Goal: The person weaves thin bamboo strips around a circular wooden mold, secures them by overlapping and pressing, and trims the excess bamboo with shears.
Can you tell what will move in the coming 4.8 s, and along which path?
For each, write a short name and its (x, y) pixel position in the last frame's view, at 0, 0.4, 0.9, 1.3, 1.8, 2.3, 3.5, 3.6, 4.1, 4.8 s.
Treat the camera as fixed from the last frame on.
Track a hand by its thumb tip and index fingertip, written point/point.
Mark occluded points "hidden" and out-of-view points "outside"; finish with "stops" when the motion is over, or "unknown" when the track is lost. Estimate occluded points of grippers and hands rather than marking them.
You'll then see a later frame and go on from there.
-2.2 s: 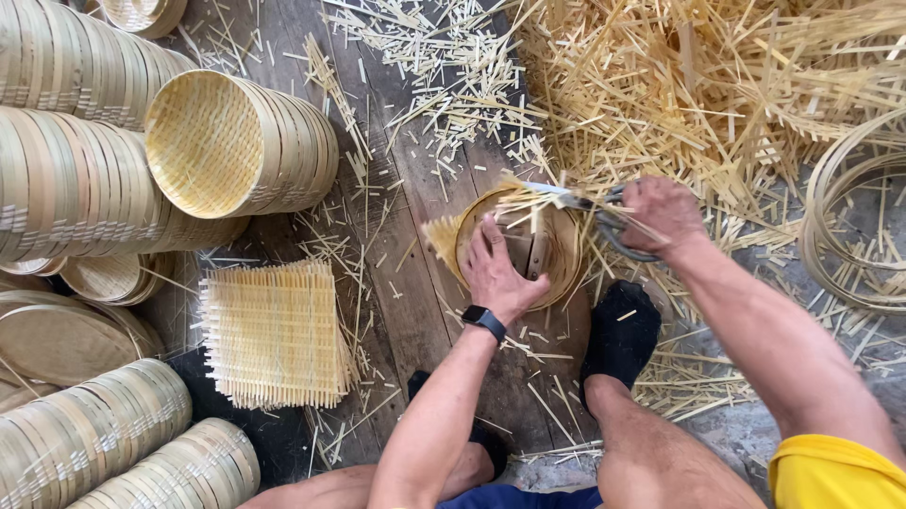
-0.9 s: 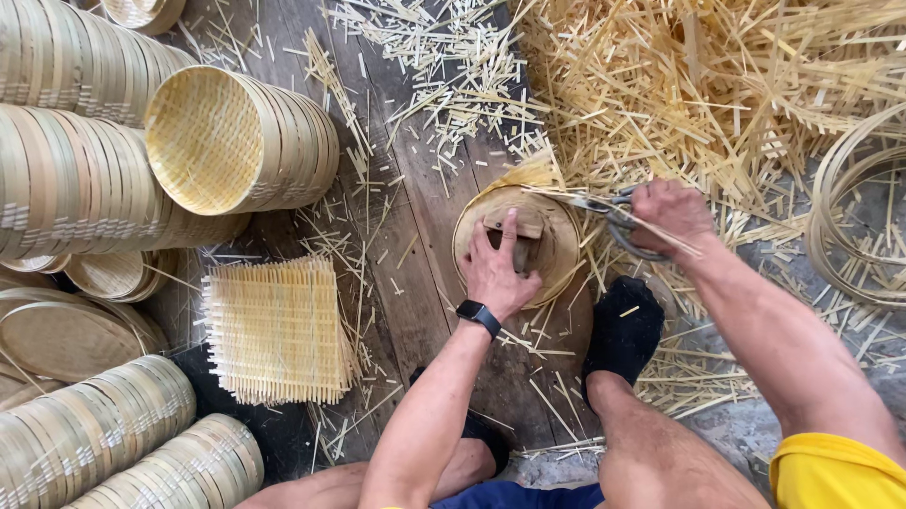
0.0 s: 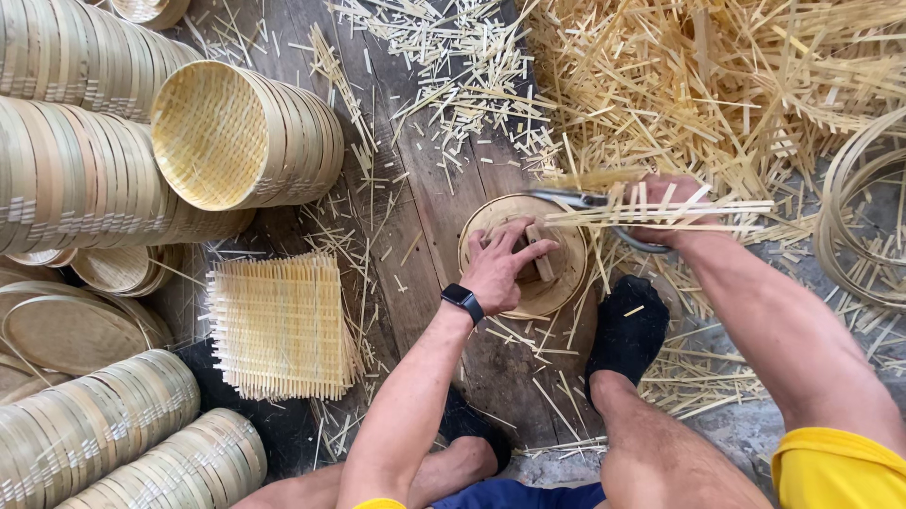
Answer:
metal shears: (602, 205) (699, 165) (687, 175) stops
round wooden mold with handle: (524, 254) (524, 255) (528, 259) (531, 259) (532, 269) (531, 250) (561, 247) (581, 255) (575, 306) (585, 287)
round woven bamboo tray: (524, 256) (524, 257) (531, 260) (534, 259) (535, 269) (534, 249) (502, 226) (494, 237) (469, 242) (199, 144)
left hand: (505, 286)/(556, 246) (545, 261)/(509, 212) (529, 203)/(521, 194) (508, 184)/(501, 176) (477, 255)/(472, 252) (497, 286)/(507, 282) (451, 230)/(471, 221) (428, 217)/(448, 228) (530, 271)/(519, 247) (247, 196)/(252, 177)
right hand: (627, 207)/(641, 205) (690, 209)/(704, 219) (571, 247)/(582, 246) (600, 236)/(601, 239) (592, 264)/(601, 256) (584, 268)/(584, 278) (595, 242)/(570, 228) (619, 253)/(590, 235) (613, 306)/(588, 287) (630, 285)/(604, 275)

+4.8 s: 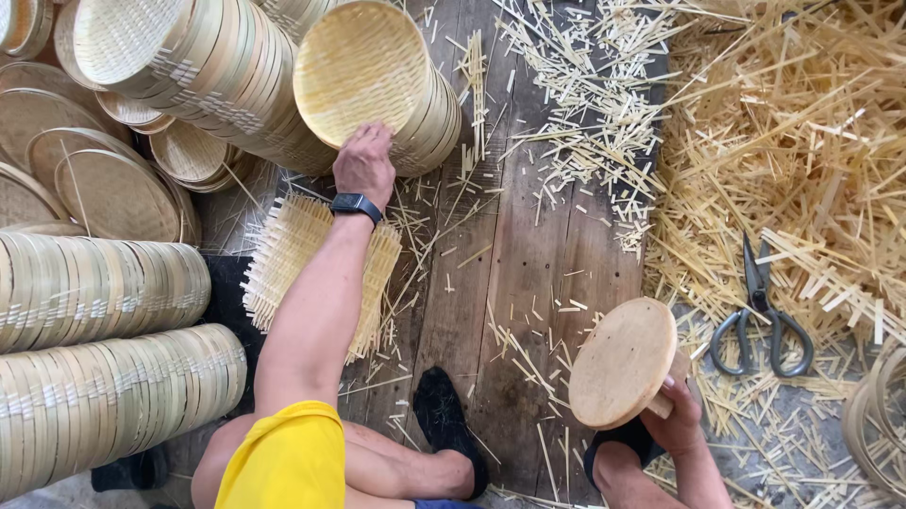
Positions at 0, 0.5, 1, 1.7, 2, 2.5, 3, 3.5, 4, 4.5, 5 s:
round wooden mold with handle: (624, 362) (628, 362) (601, 327) (578, 291) (578, 293) hidden hidden hidden hidden hidden hidden
round woven bamboo tray: (361, 75) (360, 78) (381, 86) stops
square woven bamboo mat: (323, 276) (323, 276) (323, 276) (318, 263) (310, 268) (583, 303) (583, 295) (583, 288) (590, 276) (591, 275) (606, 289)
left hand: (377, 138)/(389, 124) (381, 144)/(395, 123) (515, 266)/(524, 260) (380, 286)/(348, 259) (325, 250)/(331, 258) (573, 395)/(594, 373) (516, 292)/(506, 279) (551, 357)/(595, 306) (566, 353)/(602, 302) (568, 350)/(602, 298) (666, 320)/(659, 254)
right hand: (669, 380)/(643, 360) (675, 377)/(644, 358) (664, 348)/(621, 313) (640, 333)/(612, 343) (647, 334)/(620, 336) (661, 326)/(657, 320) (645, 326)/(650, 319) (644, 322)/(653, 315) (895, 430)/outside outside outside

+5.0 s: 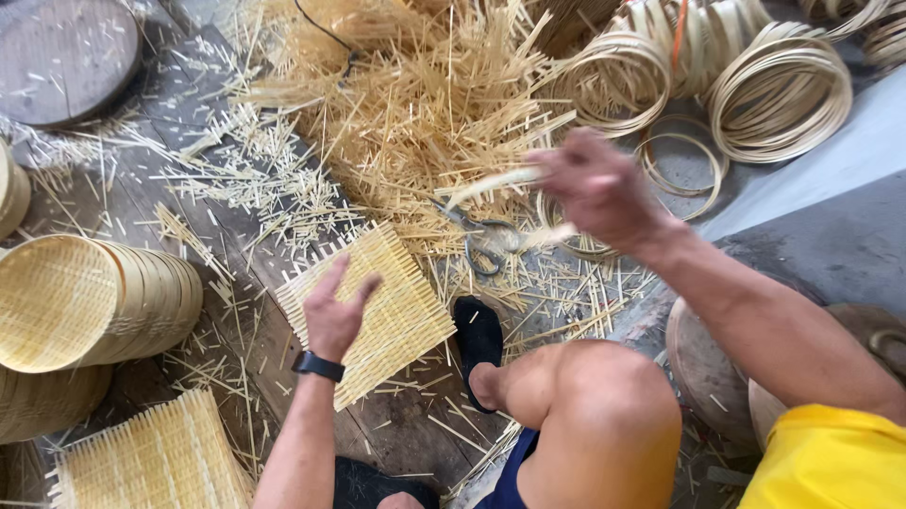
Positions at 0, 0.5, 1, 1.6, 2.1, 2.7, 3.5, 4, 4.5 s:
thin bamboo hoop: (510, 206) (409, 339) (353, 303) (371, 324) (361, 318) (360, 301) stops
left hand: (383, 283)/(354, 254) (256, 295)/(299, 330) (228, 310)/(259, 298) (247, 297)/(261, 323) (245, 303)/(257, 328) (309, 328)/(302, 324) (314, 325)/(306, 325) (317, 325)/(311, 325) (318, 329)/(312, 330)
right hand: (539, 177)/(532, 163) (284, 329)/(299, 317) (403, 212)/(385, 225) (406, 228)/(413, 266) (406, 229)/(433, 264) (403, 267)/(404, 254) (403, 263)/(404, 257) stops

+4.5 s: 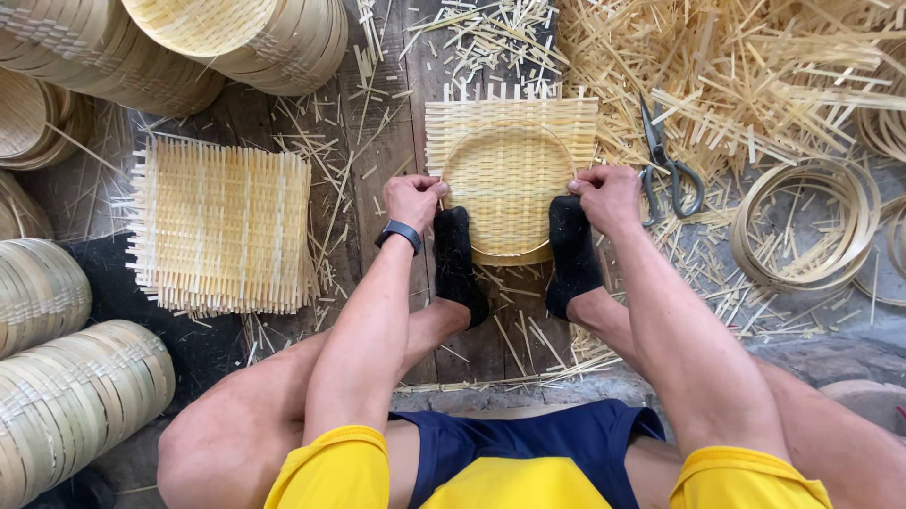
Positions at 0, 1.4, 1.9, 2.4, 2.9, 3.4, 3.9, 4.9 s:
metal shears: (660, 158) (660, 158) (660, 158) (660, 158) (660, 158) (633, 182) (638, 239) (574, 194)
round wooden mold with handle: hidden hidden hidden hidden (527, 145) (494, 211) (497, 182) (514, 197)
square woven bamboo mat: (511, 177) (513, 190) (510, 195) (504, 194) (535, 152) (490, 203) (492, 175) (516, 194)
thin bamboo hoop: (510, 191) (513, 190) (510, 195) (504, 193) (534, 159) (491, 214) (495, 185) (514, 201)
left hand: (444, 186)/(437, 183) (512, 115)/(498, 127) (461, 120)/(456, 132) (464, 130)/(460, 135) (517, 194)/(513, 164) (496, 254)/(485, 185) (509, 222)/(512, 156) (536, 230)/(532, 191)
right hand: (572, 183)/(580, 177) (535, 116)/(530, 133) (476, 122)/(490, 130) (509, 96)/(513, 94) (733, 194)/(741, 207) (624, 233)/(648, 213) (619, 260)/(637, 273) (585, 210)/(612, 203)

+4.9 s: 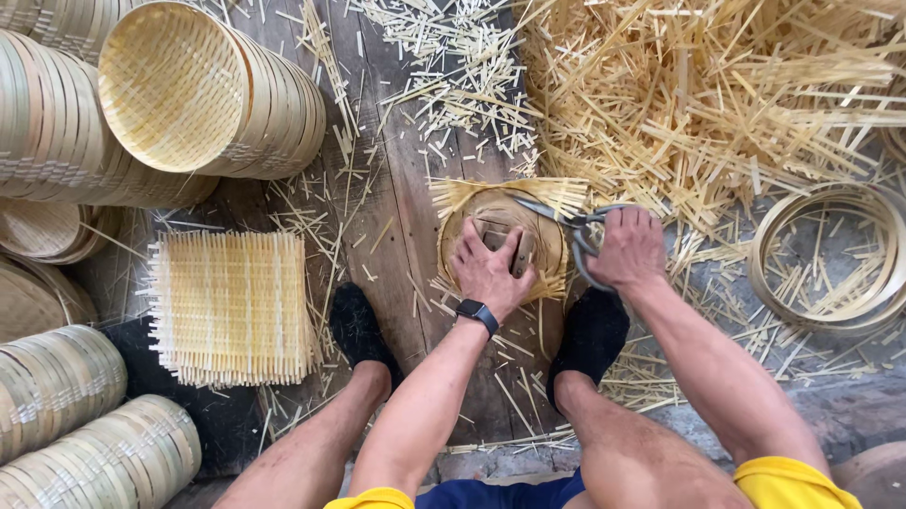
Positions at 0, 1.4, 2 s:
round wooden mold with handle: (503, 240) (504, 253) (503, 259)
square woven bamboo mat: (504, 238) (502, 253) (502, 259)
left hand: (529, 270)/(520, 232) (535, 278)/(513, 218) (513, 299)/(534, 243)
right hand: (587, 239)/(617, 227) (601, 232)/(613, 221) (621, 230)/(626, 219)

